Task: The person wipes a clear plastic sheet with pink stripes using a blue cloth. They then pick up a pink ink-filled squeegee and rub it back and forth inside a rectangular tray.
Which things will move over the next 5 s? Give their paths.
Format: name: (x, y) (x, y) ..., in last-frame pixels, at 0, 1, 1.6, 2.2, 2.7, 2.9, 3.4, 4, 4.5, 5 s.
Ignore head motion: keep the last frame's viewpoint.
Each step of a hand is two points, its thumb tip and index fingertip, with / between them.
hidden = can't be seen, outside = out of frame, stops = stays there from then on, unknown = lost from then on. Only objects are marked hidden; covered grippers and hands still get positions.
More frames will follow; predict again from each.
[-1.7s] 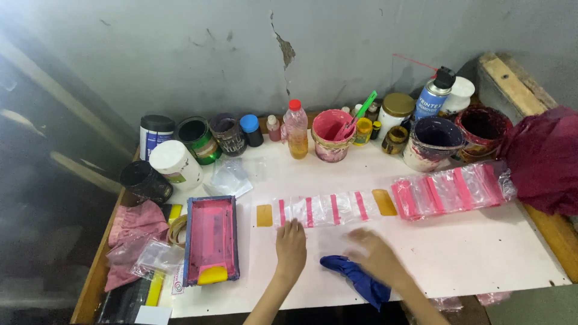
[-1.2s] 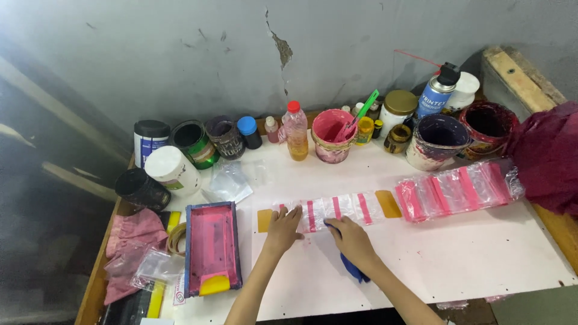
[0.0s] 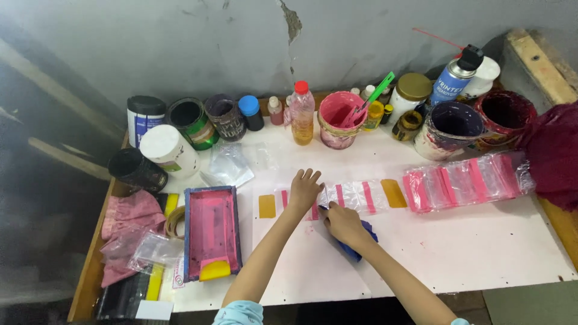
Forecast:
blue cloth: (356, 240) (355, 236) (360, 237) (358, 240) (360, 245) (361, 248) (355, 229) (349, 183) (349, 184) (340, 196)
left hand: (315, 188)/(322, 187) (318, 188)/(320, 188) (320, 188)/(320, 189) (323, 187)/(315, 189) (321, 187)/(317, 188) (318, 188)/(319, 189) (291, 193)/(299, 186) (297, 190)/(292, 180) (296, 191)/(288, 180) (300, 186)/(294, 180)
right hand: (326, 221)/(325, 222) (329, 212)/(322, 206) (335, 220)/(327, 221) (333, 222)/(328, 223) (335, 227)/(325, 230) (334, 232)/(324, 233) (323, 209)/(318, 204) (318, 189)/(310, 191) (316, 191)/(310, 193) (316, 198)/(309, 199)

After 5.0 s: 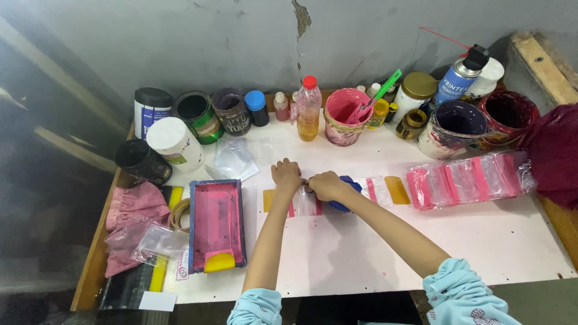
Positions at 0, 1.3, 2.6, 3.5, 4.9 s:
blue cloth: (343, 191) (344, 206) (338, 213) (345, 174) (336, 160)
left hand: (304, 181)/(298, 174) (307, 183)/(291, 170) (305, 183)/(290, 170) (301, 205)/(305, 196) (309, 226)/(308, 202)
right hand: (319, 193)/(312, 194) (321, 204)/(314, 203) (312, 200)/(308, 198) (313, 186)/(311, 189) (309, 173)/(306, 171)

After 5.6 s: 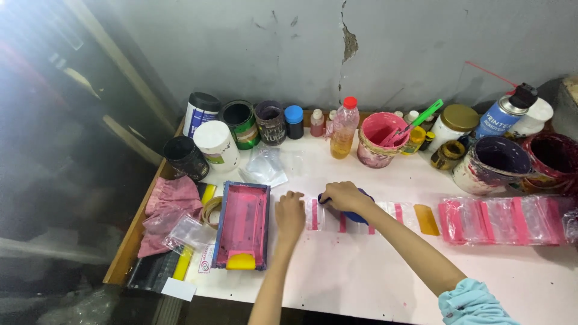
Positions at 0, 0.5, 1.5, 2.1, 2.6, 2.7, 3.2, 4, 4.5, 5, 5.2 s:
blue cloth: (356, 206) (358, 207) (360, 250) (365, 232) (360, 244) (364, 236) (365, 237) (364, 237) (367, 233) (368, 274) (377, 287)
left hand: (301, 202)/(303, 197) (314, 197)/(311, 193) (313, 199)/(305, 190) (312, 199)/(304, 189) (312, 199)/(304, 189) (313, 200)/(304, 188) (313, 199)/(304, 188) (312, 199)/(303, 189) (313, 199)/(303, 189) (313, 197)/(305, 190) (314, 185)/(306, 195)
right hand: (327, 205)/(322, 205) (330, 204)/(326, 206) (336, 239)/(328, 241) (335, 238)/(324, 240) (339, 226)/(323, 225) (338, 224)/(324, 224) (334, 235)/(322, 236) (337, 227)/(322, 228) (335, 235)/(322, 234) (337, 263)/(323, 260) (338, 287)/(321, 280)

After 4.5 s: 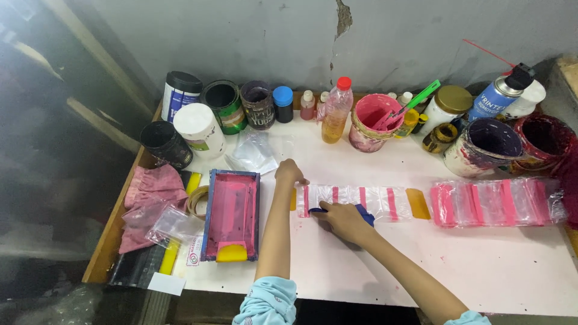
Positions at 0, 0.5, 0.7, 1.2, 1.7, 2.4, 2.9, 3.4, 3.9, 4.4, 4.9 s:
blue cloth: (361, 217) (362, 257) (371, 270) (364, 286) (390, 278) (405, 234) (412, 234) (413, 236) (413, 243) (411, 233) (407, 248)
left hand: (305, 183)/(294, 173) (305, 181)/(297, 174) (305, 169)/(297, 179) (310, 178)/(306, 180) (322, 179)/(323, 172) (365, 187)/(363, 178) stops
right hand: (329, 219)/(316, 219) (332, 247)/(318, 245) (334, 271)/(315, 265) (381, 215)/(374, 206) (346, 264)/(340, 253) (375, 213)/(367, 209) (380, 215)/(369, 212) (380, 217)/(374, 220) (384, 224)/(376, 228) (382, 207)/(372, 203) (381, 225)/(371, 223)

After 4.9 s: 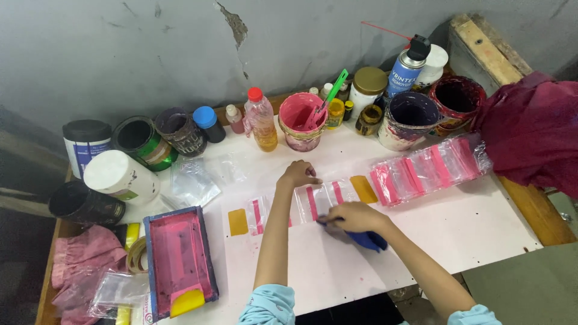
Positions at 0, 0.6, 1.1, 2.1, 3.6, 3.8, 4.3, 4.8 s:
blue cloth: (364, 237) (349, 215) (353, 221) (344, 220) (382, 262) (367, 262) (357, 265) (296, 270)
left hand: (319, 184)/(314, 176) (304, 194)/(303, 182) (302, 194)/(302, 183) (302, 194)/(303, 183) (300, 179)/(302, 178) (297, 177)/(301, 178) (246, 188)/(256, 176) (237, 195)/(249, 180)
right hand: (334, 222)/(326, 222) (316, 208)/(314, 208) (321, 220)/(316, 224) (314, 205)/(307, 204) (374, 230)/(372, 213) (339, 234)/(342, 227) (327, 238)/(321, 219) (246, 266)/(245, 244)

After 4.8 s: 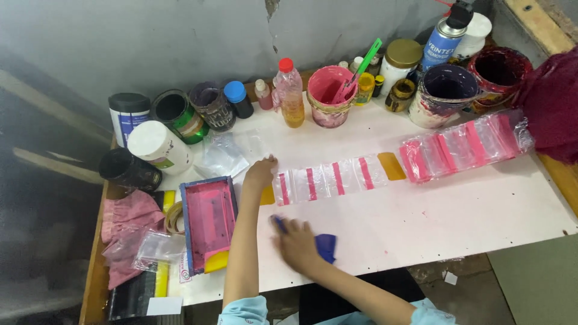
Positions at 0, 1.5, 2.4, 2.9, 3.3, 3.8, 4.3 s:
blue cloth: (320, 246) (341, 239) (339, 245) stops
clear plastic sheet with pink stripes: (326, 181) (330, 179) (330, 182) (330, 180) (335, 173) (441, 153) (478, 146)
left hand: (264, 173)/(275, 159) (279, 171)/(278, 161) (271, 177)/(270, 177) (269, 174)/(270, 173) (270, 170)/(266, 162) (347, 150)/(343, 135) (397, 149)/(394, 133)
right hand: (273, 238)/(272, 217) (293, 250)/(297, 248) (372, 159)/(372, 159) (374, 157)/(373, 156) (373, 148)/(375, 148) (487, 125)/(486, 114) (508, 119)/(515, 110)

